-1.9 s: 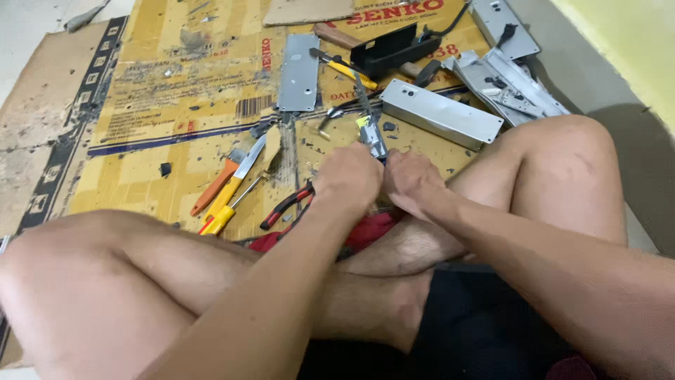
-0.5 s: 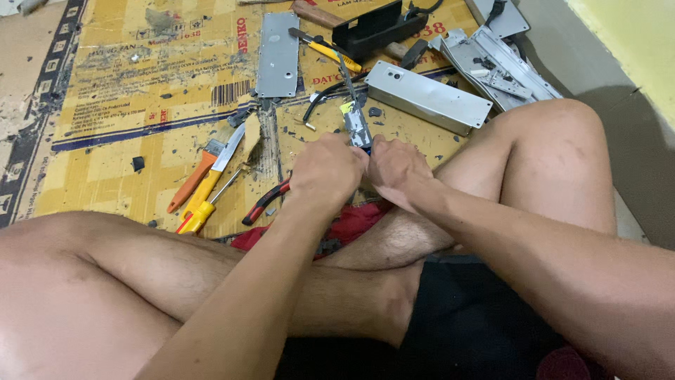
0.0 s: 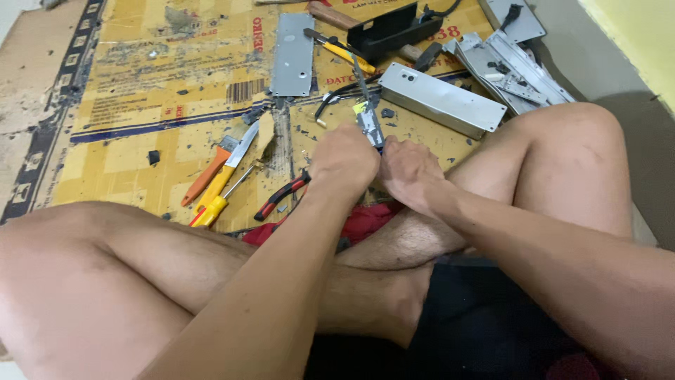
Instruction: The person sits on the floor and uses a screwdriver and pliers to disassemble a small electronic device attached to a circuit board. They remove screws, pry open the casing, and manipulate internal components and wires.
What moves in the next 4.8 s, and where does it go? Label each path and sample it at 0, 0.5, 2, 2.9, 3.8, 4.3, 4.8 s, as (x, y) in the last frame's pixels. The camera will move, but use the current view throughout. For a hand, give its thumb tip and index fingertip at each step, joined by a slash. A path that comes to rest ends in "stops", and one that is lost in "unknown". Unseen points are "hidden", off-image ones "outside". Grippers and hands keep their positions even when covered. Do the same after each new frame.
left hand: (357, 146)/(355, 151) (357, 157)/(352, 172) (364, 148)/(361, 154) (363, 144)/(352, 147) (332, 190)/(331, 190) (330, 189)/(331, 188) (332, 191)/(336, 192)
right hand: (388, 158)/(392, 158) (367, 145)/(392, 154) (374, 158)/(388, 159) (380, 156)/(392, 153) (355, 127)/(372, 131) (355, 119)/(365, 131) (351, 119)/(378, 129)

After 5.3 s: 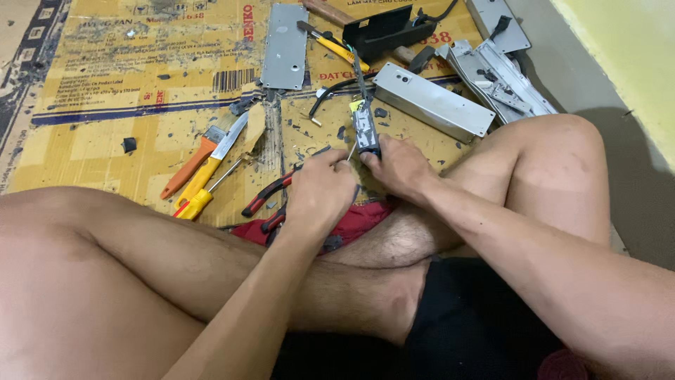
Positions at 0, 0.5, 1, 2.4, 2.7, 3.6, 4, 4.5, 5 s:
green circuit board with transformer and gray potting: (363, 116) (363, 114) (359, 115) (362, 113) (359, 109) (349, 103) (350, 108) (350, 106) (356, 130)
thin metal screwdriver: (348, 157) (349, 156) hidden (343, 170) (341, 173) (336, 181) (337, 148) hidden hidden
left hand: (344, 164)/(354, 157) (341, 161)/(349, 158) (344, 151)/(343, 170) (340, 176)/(345, 178) (344, 167)/(350, 163) (334, 186)/(333, 198) (329, 143)/(327, 159) (348, 139)/(333, 134) (344, 185)/(337, 186)
right hand: (361, 161)/(375, 162) (364, 155)/(378, 156) (361, 163)/(373, 160) (354, 141)/(361, 166) (363, 132)/(364, 153) (356, 129)/(357, 148) (356, 130)/(354, 147) (360, 133)/(359, 150) (342, 143)/(370, 161)

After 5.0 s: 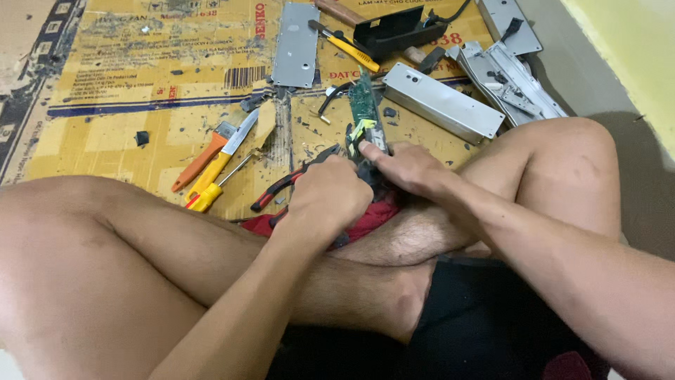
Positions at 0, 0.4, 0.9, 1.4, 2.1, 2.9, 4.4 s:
green circuit board with transformer and gray potting: (367, 129) (356, 126) (355, 123) (349, 126) (356, 124) (348, 124) (361, 120)
thin metal screwdriver: hidden hidden hidden hidden (344, 171) hidden (358, 162)
left hand: (354, 183)/(346, 183) (349, 174)/(335, 174) (344, 164)/(339, 181) (361, 191)/(359, 192) (347, 181)/(351, 179) (345, 157)/(338, 174) (354, 169)/(363, 174)
right hand: (353, 141)/(379, 160) (355, 131)/(367, 150) (354, 130)/(363, 153) (353, 137)/(365, 157) (356, 127)/(366, 145) (348, 134)/(367, 155) (357, 119)/(371, 135)

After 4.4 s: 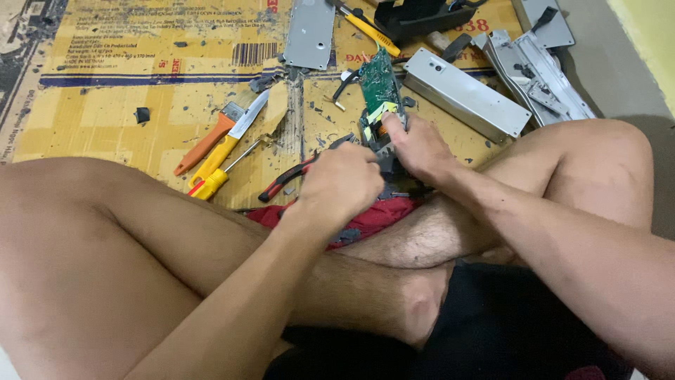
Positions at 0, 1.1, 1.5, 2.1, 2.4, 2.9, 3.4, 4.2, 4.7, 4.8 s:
green circuit board with transformer and gray potting: (383, 111) (385, 96) (387, 108) (389, 111) (394, 102) (381, 113) (377, 116) (371, 113) (367, 123) (364, 120)
left hand: (374, 165)/(381, 170) (382, 120)/(383, 130) (400, 117)/(378, 136) (374, 154)/(368, 158) (404, 134)/(399, 138) (361, 162)/(361, 154) (369, 176)/(368, 164) (381, 163)/(366, 130) (359, 171)/(348, 180) (365, 164)/(356, 163)
right hand: (381, 111)/(390, 128) (388, 128)/(393, 137) (384, 114)/(394, 130) (388, 110)/(399, 130) (404, 118)/(405, 136) (388, 113)/(397, 127) (371, 129)/(393, 142) (379, 143)/(379, 139) (355, 139)/(379, 150) (357, 141)/(375, 145)

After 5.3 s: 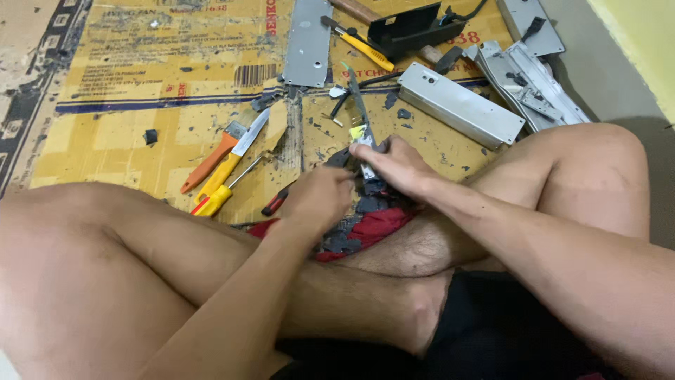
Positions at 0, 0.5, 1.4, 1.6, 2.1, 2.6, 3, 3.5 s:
green circuit board with transformer and gray potting: (363, 131) (378, 125) (388, 132) (389, 130) (394, 128) (384, 133) (374, 137) (389, 140)
thin metal screwdriver: (353, 176) (360, 179) (370, 162) (369, 155) (372, 152) (375, 148) (366, 155) hidden
left hand: (353, 194)/(352, 184) (356, 187)/(362, 183) (365, 174)/(371, 169) (357, 164)/(365, 163) (374, 129)/(370, 132) (367, 157)/(371, 162) (367, 163)/(366, 167) (381, 135)/(377, 138)
right hand: (352, 146)/(378, 158) (377, 139)/(387, 157) (388, 139)/(409, 148) (384, 138)/(402, 150) (398, 135)/(410, 148) (389, 133)/(395, 141) (393, 159)/(405, 124) (396, 155)/(409, 129)

